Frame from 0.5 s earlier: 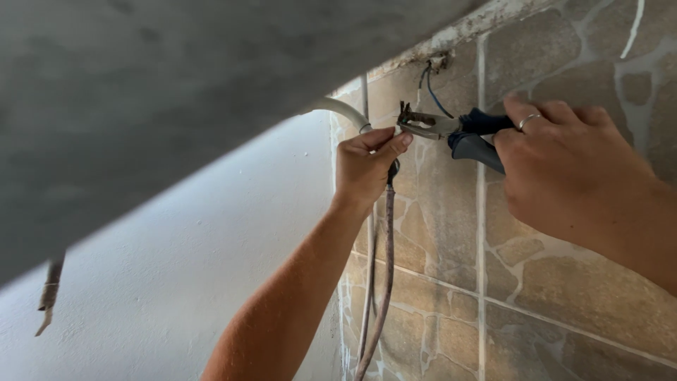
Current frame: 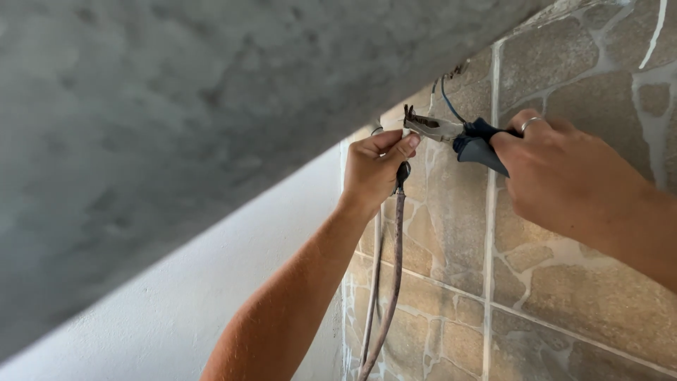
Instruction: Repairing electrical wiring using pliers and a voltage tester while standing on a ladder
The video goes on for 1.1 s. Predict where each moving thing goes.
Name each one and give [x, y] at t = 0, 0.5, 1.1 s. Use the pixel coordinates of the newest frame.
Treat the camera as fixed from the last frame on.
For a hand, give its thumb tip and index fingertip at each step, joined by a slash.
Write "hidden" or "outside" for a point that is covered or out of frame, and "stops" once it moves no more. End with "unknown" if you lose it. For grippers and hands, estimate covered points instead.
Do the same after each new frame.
pliers with dark blue-gray handles: [463, 137] [478, 167] [509, 124]
left hand: [415, 138]/[417, 143] [423, 140]/[420, 133] [420, 137]/[436, 131]
right hand: [524, 163]/[506, 151] [504, 226]/[491, 223] [564, 171]/[552, 130]

